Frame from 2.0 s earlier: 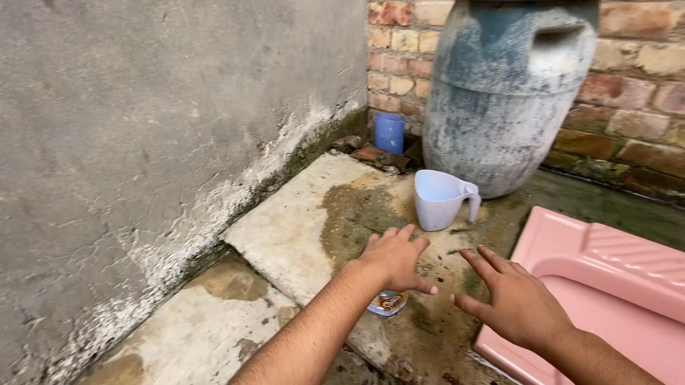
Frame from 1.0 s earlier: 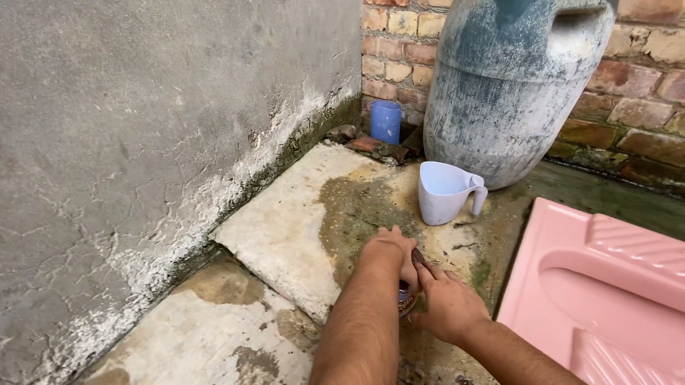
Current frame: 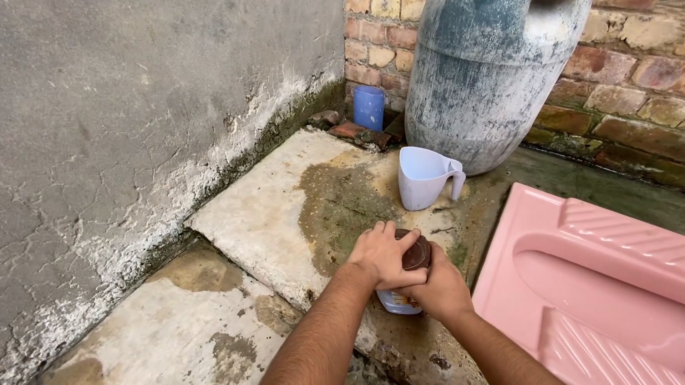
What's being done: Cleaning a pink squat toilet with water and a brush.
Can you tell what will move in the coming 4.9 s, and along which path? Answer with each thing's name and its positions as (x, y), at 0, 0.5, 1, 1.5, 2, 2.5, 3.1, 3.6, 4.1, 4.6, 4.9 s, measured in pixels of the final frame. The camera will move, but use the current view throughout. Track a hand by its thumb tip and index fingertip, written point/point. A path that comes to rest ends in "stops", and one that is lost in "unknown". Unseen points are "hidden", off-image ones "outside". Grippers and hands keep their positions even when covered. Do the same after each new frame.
brown round jar lid: (411, 250) (419, 259) (423, 262) (422, 259) (403, 264) (404, 262) (409, 263) stops
clear jar of blue detergent powder: (401, 294) (412, 300) (412, 304) (417, 301) (405, 300) (405, 297) (409, 293) (414, 292) stops
left hand: (425, 276)/(414, 232) (439, 280)/(416, 238) (432, 293)/(425, 240) (442, 268)/(400, 238) (379, 305)/(378, 261) (415, 309)/(389, 236) (410, 308)/(389, 248) (424, 303)/(399, 235) (425, 304)/(405, 237) stops
right hand: (395, 290)/(423, 246) (410, 300)/(440, 253) (405, 301)/(445, 244) (415, 305)/(447, 250) (394, 286)/(409, 238) (404, 297)/(399, 232) (416, 298)/(395, 235) (405, 283)/(399, 231) (412, 286)/(409, 237) (399, 277)/(415, 231) (414, 289)/(408, 237)

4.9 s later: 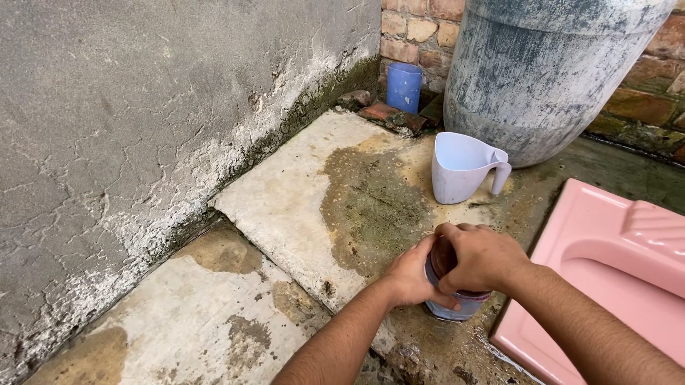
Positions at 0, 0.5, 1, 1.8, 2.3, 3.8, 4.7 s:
brown round jar lid: (449, 262) (453, 261) (456, 262) (457, 261) (461, 265) (467, 261) (468, 263)
left hand: (459, 313)/(441, 235) (457, 312)/(437, 237) (456, 312)/(442, 236) (456, 311)/(442, 236) (471, 294)/(471, 241) (484, 305)/(458, 236) (489, 289)/(456, 244)
right hand: (448, 293)/(445, 233) (456, 298)/(435, 228) (458, 298)/(442, 225) (462, 301)/(449, 227) (431, 302)/(486, 233) (446, 294)/(489, 264) (446, 306)/(481, 272)

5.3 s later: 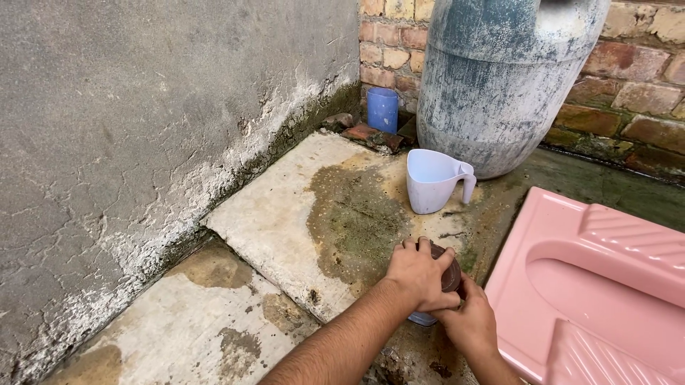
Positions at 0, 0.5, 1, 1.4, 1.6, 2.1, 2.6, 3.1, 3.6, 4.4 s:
left hand: (456, 301)/(445, 251) (456, 302)/(442, 246) (450, 304)/(433, 252) (445, 310)/(442, 249) (445, 308)/(440, 258) (450, 294)/(440, 251) (452, 300)/(432, 262) (454, 295)/(425, 247) (447, 314)/(439, 257) (448, 304)/(434, 268)
right hand: (425, 306)/(459, 275) (420, 303)/(453, 278) (422, 308)/(453, 278) (413, 305)/(451, 279) (412, 305)/(450, 280) (416, 306)/(448, 280) (410, 302)/(448, 282) stops

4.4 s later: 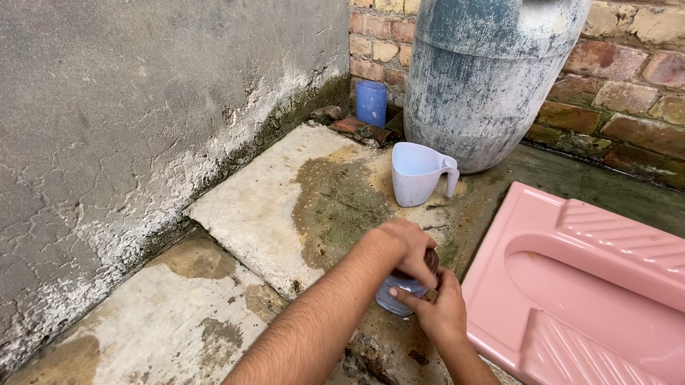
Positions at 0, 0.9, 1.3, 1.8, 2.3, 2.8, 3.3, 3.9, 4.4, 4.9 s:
brown round jar lid: (425, 261) (394, 236) (382, 235) (383, 241) (397, 248) (411, 263) (412, 267) (418, 274) (393, 262) (393, 262)
left hand: (430, 293)/(418, 259) (414, 243)/(404, 207) (401, 234)/(394, 206) (404, 252)/(401, 214) (413, 277)/(419, 220) (415, 301)/(423, 240) (420, 304)/(420, 246) (439, 304)/(434, 228) (517, 366)/(516, 333) (470, 355)/(470, 346)
right hand: (391, 291)/(432, 275) (424, 266)/(440, 238) (411, 272)/(408, 269) (408, 265)/(407, 265) (425, 258)/(422, 258) (457, 261)/(453, 258) (446, 266)/(439, 262) (477, 273)/(469, 269) (560, 293)/(555, 288) (531, 282)/(536, 283)

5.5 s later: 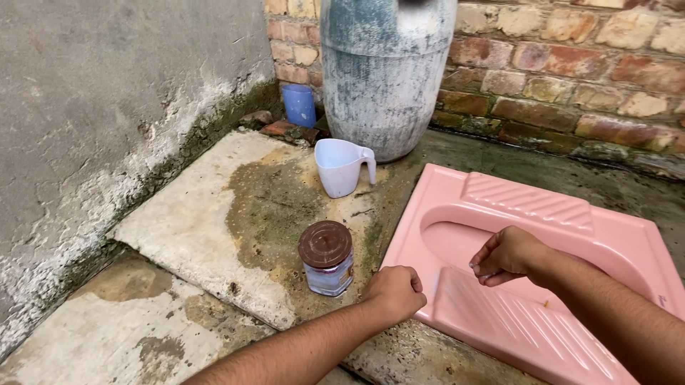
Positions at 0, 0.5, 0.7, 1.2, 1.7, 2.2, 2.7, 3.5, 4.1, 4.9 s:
left hand: (418, 301)/(415, 296) (484, 279)/(478, 272) (507, 273)/(495, 269) (513, 273)/(499, 270) (479, 250)/(466, 244) (447, 230)/(437, 223) (436, 226)/(427, 225) (448, 226)/(442, 229) (463, 238)/(455, 238) (432, 225)/(430, 223)
right hand: (478, 272)/(478, 267) (549, 308)/(544, 303) (572, 314)/(577, 308) (663, 351)/(675, 348) (557, 310)/(559, 308) (479, 217)/(477, 216) (465, 176)/(467, 179) (493, 165)/(499, 168) (591, 205)/(600, 209) (481, 208)/(485, 210)

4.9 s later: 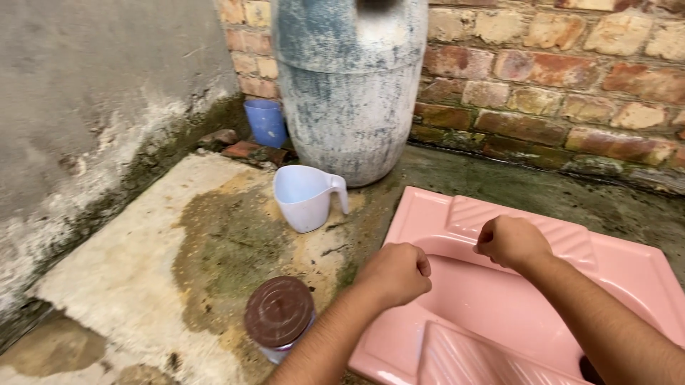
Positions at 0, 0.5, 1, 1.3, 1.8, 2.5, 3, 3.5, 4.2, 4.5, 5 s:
brown round jar lid: (278, 310) (302, 295) (298, 267) (291, 256) (293, 252) (293, 272) (316, 290) (319, 293) (311, 290) stops
left hand: (421, 285)/(418, 280) (308, 353)/(315, 274) (308, 292)/(293, 247) (293, 278)/(286, 240) (291, 275)/(290, 244) (297, 287)/(291, 246) (322, 331)/(317, 260) (325, 340)/(316, 265) (315, 337)/(297, 267) (293, 342)/(326, 270) (308, 343)/(309, 261)
right hand: (479, 251)/(484, 251) (358, 300)/(358, 289) (321, 317)/(319, 303) (319, 302)/(317, 297) (314, 301)/(316, 297) (309, 293)/(308, 290) (359, 286)/(356, 288) (342, 297)/(340, 299) (362, 280)/(335, 292) (365, 282)/(331, 294) (360, 277)/(329, 290)

